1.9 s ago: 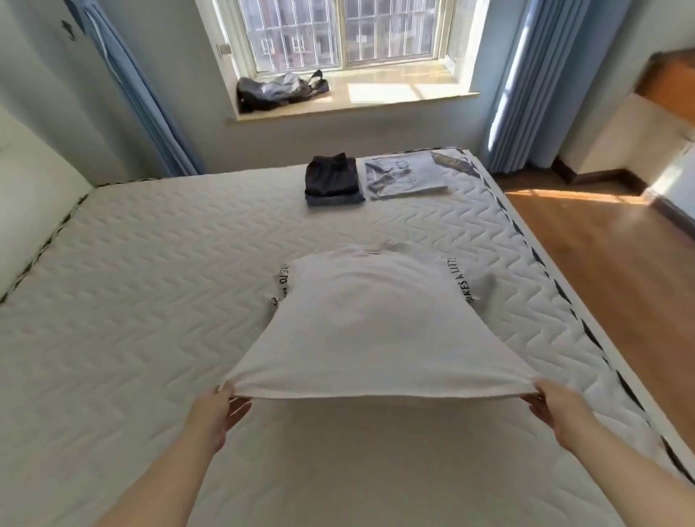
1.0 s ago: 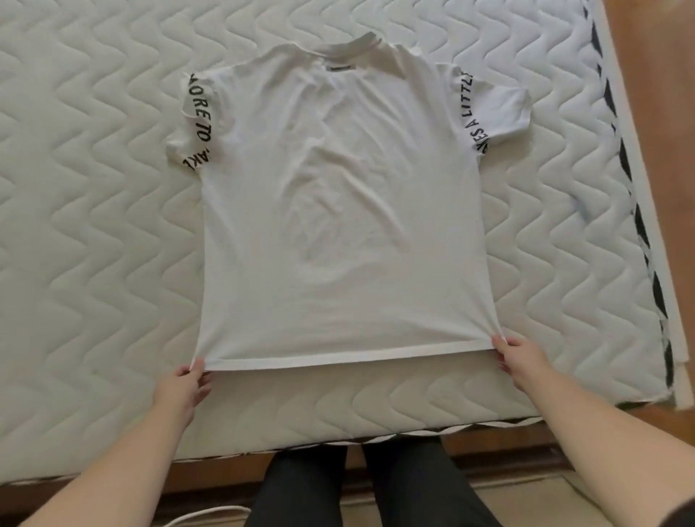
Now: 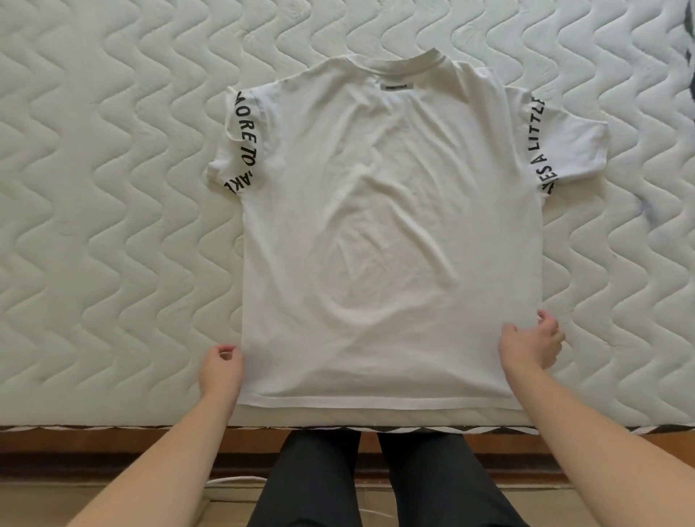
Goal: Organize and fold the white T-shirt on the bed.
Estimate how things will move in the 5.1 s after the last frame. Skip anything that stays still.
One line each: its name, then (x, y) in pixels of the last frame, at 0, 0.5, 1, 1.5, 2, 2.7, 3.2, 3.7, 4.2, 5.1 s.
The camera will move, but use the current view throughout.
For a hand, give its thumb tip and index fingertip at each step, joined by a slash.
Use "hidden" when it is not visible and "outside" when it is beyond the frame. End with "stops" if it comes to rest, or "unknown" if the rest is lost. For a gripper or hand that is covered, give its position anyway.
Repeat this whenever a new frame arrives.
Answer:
white T-shirt with black sleeve lettering: (391, 228) (391, 228) (391, 228) (388, 211) (381, 205) (383, 201) (381, 204) (366, 195) (359, 192) (358, 195)
left hand: (236, 351)/(235, 351) (223, 217)/(218, 205) (232, 165)/(218, 146) (223, 154)/(221, 143) (219, 111)/(207, 117) (221, 156)/(222, 154) (197, 203)/(199, 204) (177, 138)/(166, 149) (162, 150)/(145, 141) (201, 171)/(179, 163)
right hand: (512, 331)/(539, 317) (348, 211)/(351, 185) (298, 124)/(304, 94) (295, 126)/(302, 98) stops

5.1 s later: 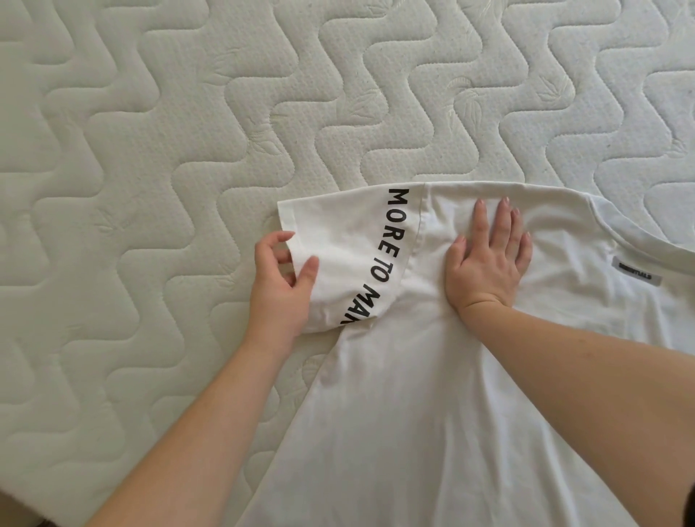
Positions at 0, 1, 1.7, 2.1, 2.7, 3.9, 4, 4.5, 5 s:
white T-shirt with black sleeve lettering: (516, 413) (524, 388) (533, 393) (530, 389) (530, 395) (585, 456) (623, 484) (656, 500) (634, 509)
left hand: (316, 255)/(294, 234) (415, 233)/(416, 188) (413, 274)/(412, 227) (410, 276)/(410, 228) (411, 278)/(420, 236) outside outside outside outside
right hand: (463, 239)/(484, 203) (465, 240)/(484, 204) (464, 242)/(487, 203) (468, 218)/(469, 177) (514, 254)/(531, 212) outside outside outside outside

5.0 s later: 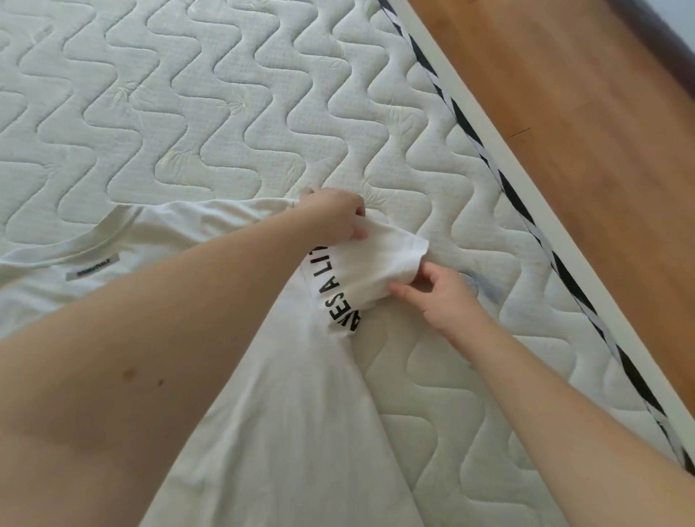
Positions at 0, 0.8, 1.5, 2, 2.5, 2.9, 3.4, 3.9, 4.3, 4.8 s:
white T-shirt with black sleeve lettering: (179, 446) (187, 453) (182, 469) (105, 505) (119, 476) (116, 465) (103, 452) (98, 458) (103, 464) (121, 464)
left hand: (363, 227)/(359, 214) (394, 224)/(394, 225) (389, 251)/(396, 234) (150, 274)/(142, 268) (50, 350)/(88, 327) (227, 240)/(206, 243) (226, 214)/(214, 227) (218, 207)/(210, 206) (165, 282)/(143, 277) (245, 409)/(226, 467)
right hand: (388, 285)/(391, 275) (392, 349)/(405, 359) (380, 343)/(399, 357) (232, 395)/(240, 404) (140, 446)/(157, 423) (231, 481)/(247, 448) (232, 426)/(248, 432) (229, 394)/(252, 410) outside/(288, 510) outside

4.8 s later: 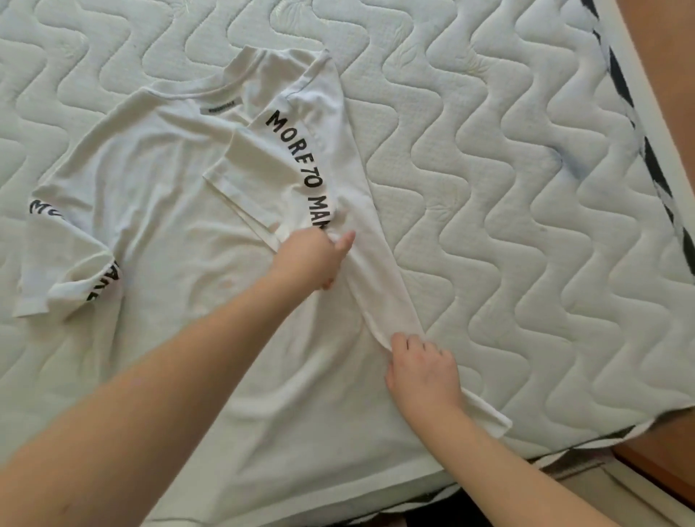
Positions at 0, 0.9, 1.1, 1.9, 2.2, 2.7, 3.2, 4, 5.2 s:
white T-shirt with black sleeve lettering: (244, 266) (236, 272) (239, 269) (244, 287) (246, 285) (243, 276) (240, 281) (236, 284) (241, 273)
left hand: (350, 230)/(330, 273) (364, 362)/(366, 368) (400, 432)/(396, 415) (400, 441)/(410, 431) (402, 428)/(411, 421) (389, 450)/(381, 446) (384, 403)/(374, 410) (346, 385)/(342, 405) (262, 138)/(242, 144)
right hand: (404, 380)/(403, 363) (440, 463)/(432, 473) (437, 437)/(455, 450) (412, 484)/(429, 436) (432, 456)/(432, 462) (442, 463)/(435, 457) (435, 465)/(443, 455) (410, 489)/(408, 485) (334, 206)/(325, 173)

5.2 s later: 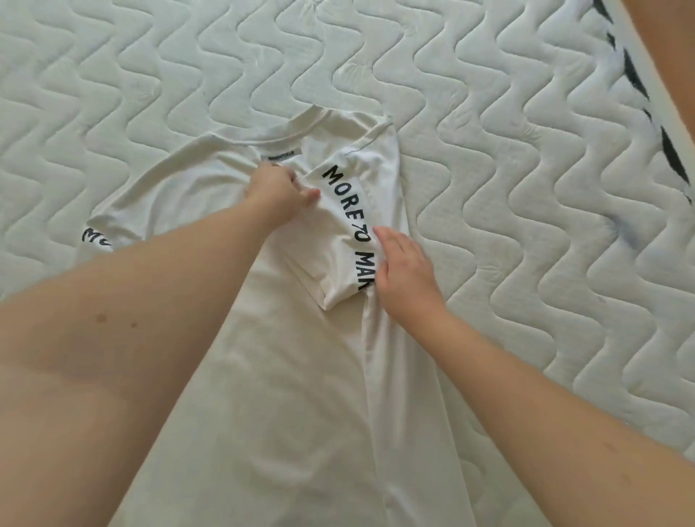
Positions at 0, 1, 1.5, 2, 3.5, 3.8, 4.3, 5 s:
white T-shirt with black sleeve lettering: (282, 321) (278, 314) (277, 295) (279, 308) (280, 331) stops
left hand: (317, 188)/(295, 191) (291, 177)/(270, 185) (324, 278)/(314, 297) (386, 397)/(378, 402) outside outside (398, 515)/outside (172, 288)/(179, 278)
right hand: (386, 261)/(378, 227) (368, 123)/(387, 121) (379, 275)/(404, 277) (414, 328)/(423, 333) outside outside (467, 490)/(485, 496) (285, 285)/(281, 260)

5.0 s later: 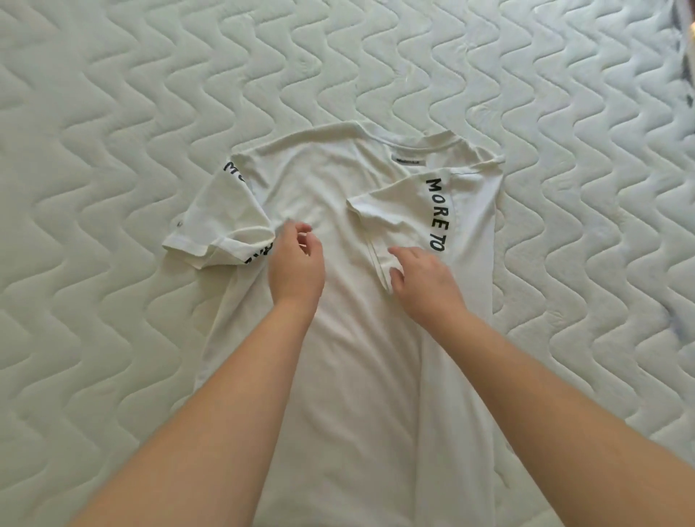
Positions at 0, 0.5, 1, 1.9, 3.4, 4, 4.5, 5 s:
white T-shirt with black sleeve lettering: (369, 304) (366, 295) (359, 277) (373, 291) (387, 296) (394, 302) (393, 310) (391, 310)
left hand: (307, 235)/(310, 229) (215, 195)/(188, 192) (280, 179)/(280, 183) (305, 142)/(304, 140) (323, 147)/(305, 144) (304, 258)/(297, 275) (244, 426)/(237, 450) (247, 502)/(258, 507)
right hand: (394, 266)/(392, 245) (316, 193)/(311, 167) (308, 154)/(297, 152) (349, 193)/(348, 192) (403, 222)/(402, 226) (400, 234)/(396, 253) (274, 365)/(283, 361) (310, 408)/(313, 410)

